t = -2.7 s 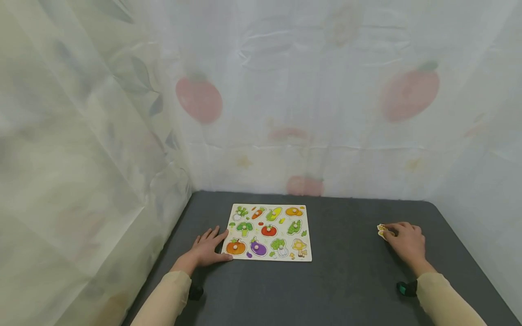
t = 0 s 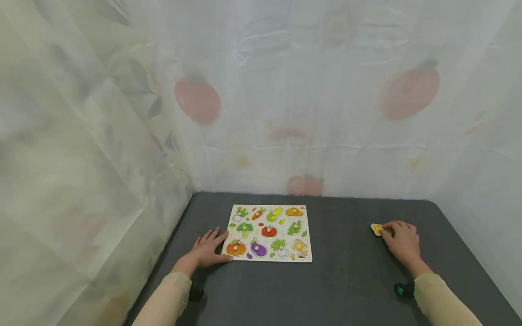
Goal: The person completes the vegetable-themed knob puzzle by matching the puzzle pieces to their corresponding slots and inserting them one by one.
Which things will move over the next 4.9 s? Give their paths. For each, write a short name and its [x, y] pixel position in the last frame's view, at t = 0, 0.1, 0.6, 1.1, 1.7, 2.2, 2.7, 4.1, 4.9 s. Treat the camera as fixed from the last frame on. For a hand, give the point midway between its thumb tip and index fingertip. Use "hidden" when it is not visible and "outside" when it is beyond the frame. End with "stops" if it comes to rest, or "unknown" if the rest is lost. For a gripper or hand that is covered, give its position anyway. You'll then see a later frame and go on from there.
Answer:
yellow mushroom puzzle piece: [379, 230] [379, 229] [375, 233] [375, 233] [375, 233] [375, 233] [362, 227] [306, 244] [300, 248]
right hand: [378, 231] [378, 232] [374, 234] [374, 233] [375, 234] [375, 234] [360, 228] [302, 245] [294, 249]

